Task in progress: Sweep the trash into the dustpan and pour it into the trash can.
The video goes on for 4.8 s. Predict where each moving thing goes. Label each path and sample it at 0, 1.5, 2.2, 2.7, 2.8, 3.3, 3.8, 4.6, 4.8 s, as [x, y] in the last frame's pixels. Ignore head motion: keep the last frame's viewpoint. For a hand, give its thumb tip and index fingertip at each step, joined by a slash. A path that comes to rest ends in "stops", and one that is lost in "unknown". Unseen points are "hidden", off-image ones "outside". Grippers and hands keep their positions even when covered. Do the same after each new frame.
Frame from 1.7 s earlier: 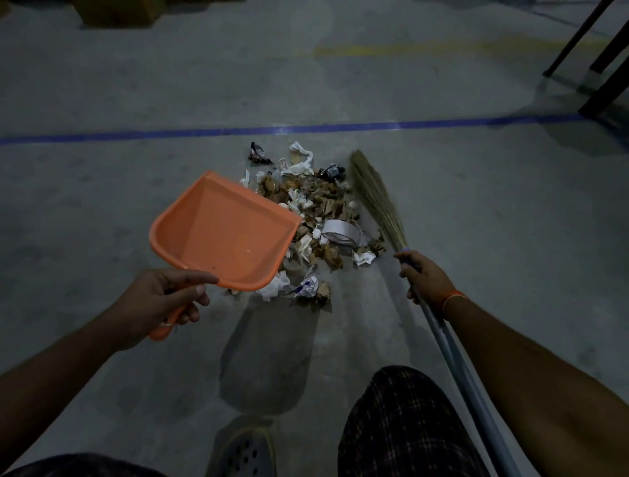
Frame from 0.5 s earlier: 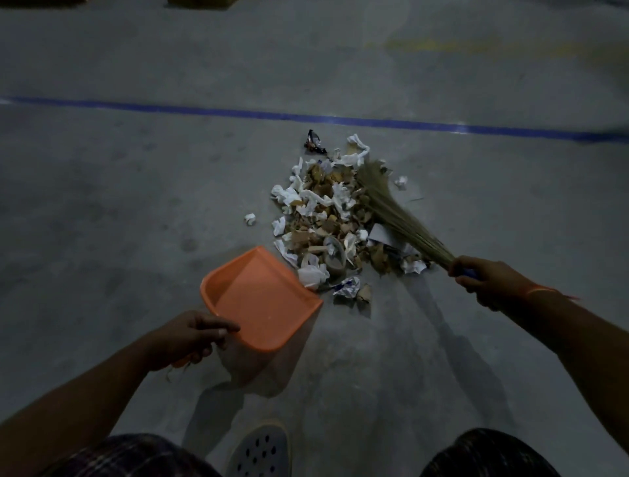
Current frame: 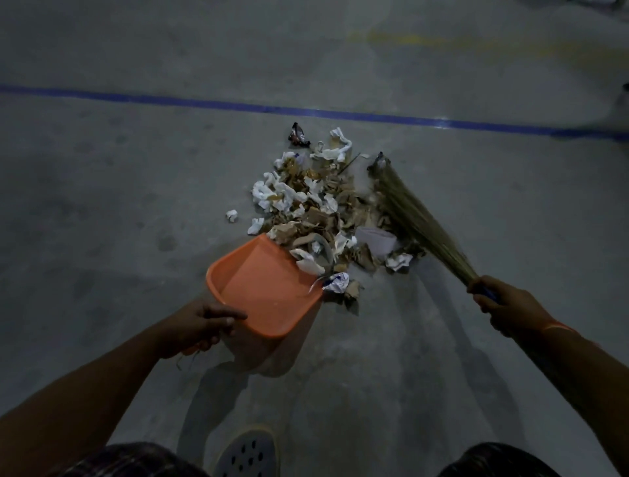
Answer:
orange plastic dustpan: [263, 287] [271, 277] [270, 277] [276, 277] [278, 278] [274, 283] [268, 280] [251, 279] [243, 279]
grass broom with blue handle: [457, 264] [411, 306] [417, 311] [408, 302] [399, 307] [385, 321] [395, 318] [365, 213] [344, 188]
pile of paper, cardboard and wrapper scraps: [318, 212] [335, 248] [323, 245] [323, 234] [320, 236] [297, 237] [282, 253] [251, 233] [247, 224]
left hand: [231, 320]/[244, 316] [249, 305]/[262, 301] [250, 308]/[263, 306] [259, 310]/[271, 305] [262, 310]/[274, 305] [264, 308]/[275, 302] [263, 302]/[274, 295] [235, 310]/[246, 301] [226, 309]/[238, 301]
right hand: [476, 295]/[470, 295] [436, 337]/[428, 337] [444, 345]/[436, 342] [426, 330]/[420, 331] [415, 335]/[409, 334] [403, 352]/[397, 350] [418, 354]/[411, 350] [385, 239]/[379, 240] [361, 205]/[355, 206]

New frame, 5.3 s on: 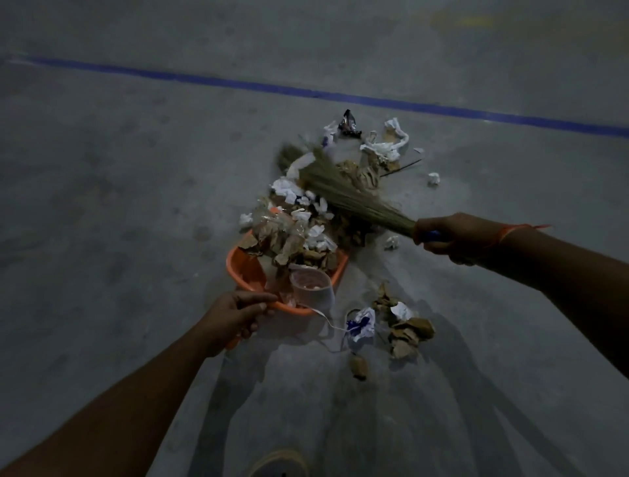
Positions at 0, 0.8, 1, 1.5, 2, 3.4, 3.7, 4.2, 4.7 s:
orange plastic dustpan: [283, 276] [329, 270] [384, 261] hidden hidden hidden hidden hidden hidden
grass broom with blue handle: [398, 222] [513, 361] outside hidden hidden hidden hidden hidden hidden
pile of paper, cardboard and wrapper scraps: [297, 228] [337, 228] [412, 183] hidden hidden hidden hidden hidden hidden
left hand: [262, 306]/[275, 298] [292, 318]/[311, 307] [315, 343]/[355, 330] unknown
right hand: [428, 244]/[419, 245] [607, 469]/[577, 450] outside unknown

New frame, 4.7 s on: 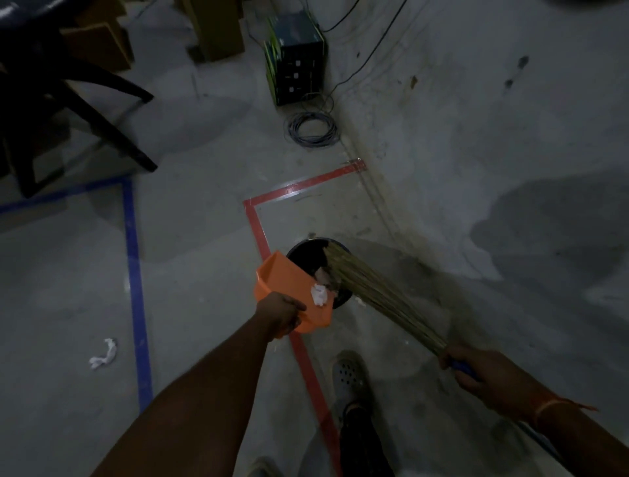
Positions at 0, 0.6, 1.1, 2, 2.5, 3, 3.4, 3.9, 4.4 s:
orange plastic dustpan: [293, 291] [257, 310] [217, 333] outside outside outside outside outside outside
grass broom with blue handle: [425, 332] [398, 358] [339, 332] [37, 454] [54, 453] outside outside outside outside
pile of paper, cardboard and wrapper scraps: [323, 281] outside outside outside outside outside outside outside outside
left hand: [287, 316]/[302, 315] [255, 347]/[267, 340] [225, 380]/[237, 362] outside outside outside outside outside outside
right hand: [454, 375]/[445, 371] [433, 405]/[424, 404] [382, 365]/[370, 366] [71, 459]/[61, 468] [75, 458]/[68, 465] outside outside outside outside

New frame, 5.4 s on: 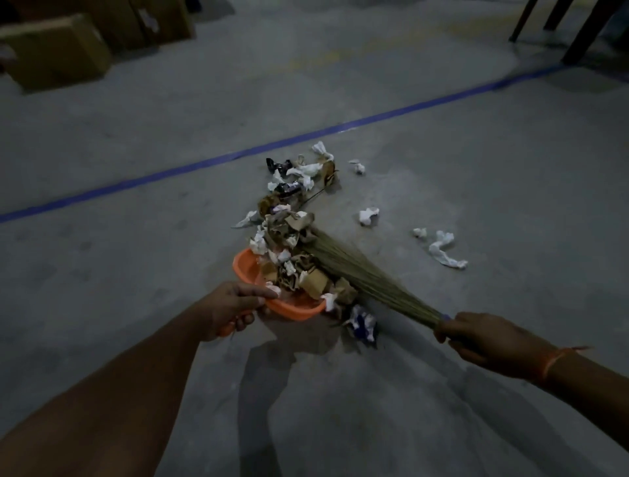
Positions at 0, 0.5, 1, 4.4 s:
orange plastic dustpan: [280, 283] [339, 292] hidden hidden
grass broom with blue handle: [418, 308] outside hidden hidden
pile of paper, cardboard and wrapper scraps: [293, 251] [368, 263] hidden hidden
left hand: [260, 303]/[274, 296] [289, 336]/[323, 334] unknown
right hand: [453, 344]/[439, 340] outside unknown

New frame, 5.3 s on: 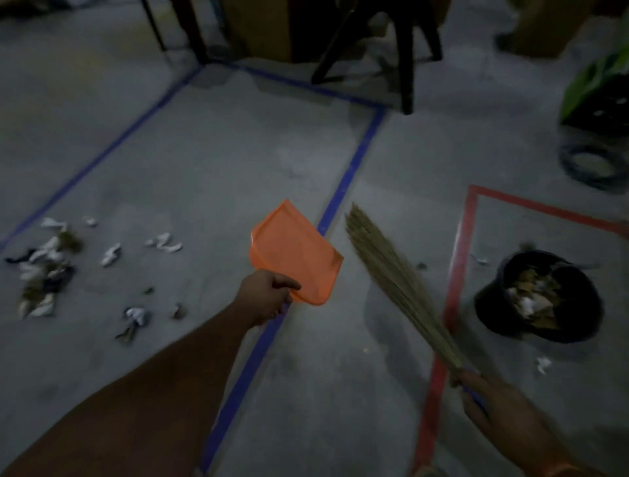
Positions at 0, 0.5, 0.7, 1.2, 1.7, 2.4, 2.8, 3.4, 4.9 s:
orange plastic dustpan: [295, 254] [72, 285] [30, 287] outside [4, 291] outside outside outside outside
grass broom with blue handle: [439, 339] [208, 298] [162, 294] [114, 268] [149, 272] [56, 346] [15, 404] [37, 291] [79, 202]
pile of paper, cardboard and wrapper scraps: [534, 295] [534, 295] [534, 295] [534, 295] [534, 295] [534, 295] [534, 295] [534, 295] [13, 256]
left hand: [280, 297]/[296, 290] [62, 333]/[82, 322] [24, 336]/[41, 324] outside/[6, 322] outside/[13, 322] outside outside outside outside/[5, 359]
right hand: [467, 421]/[453, 386] [225, 338]/[216, 336] [179, 333]/[167, 331] [129, 295]/[120, 295] [157, 293]/[153, 293] [58, 373]/[51, 373] [14, 440]/outside [41, 314]/[35, 314] [95, 207]/[92, 209]

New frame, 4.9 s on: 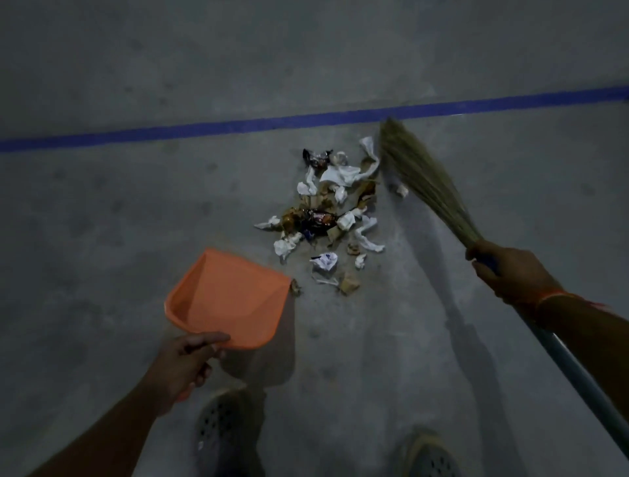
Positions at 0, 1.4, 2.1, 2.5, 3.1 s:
orange plastic dustpan: [229, 299] [314, 280] [403, 348] outside hidden
grass broom with blue handle: [466, 231] [462, 296] [593, 463] outside hidden
pile of paper, cardboard and wrapper scraps: [329, 207] [315, 241] [358, 260] [520, 372] outside
left hand: [212, 347]/[223, 339] [293, 320]/[305, 311] [365, 387]/[390, 384] outside unknown
right hand: [476, 263]/[469, 259] [487, 337]/[475, 325] outside outside unknown

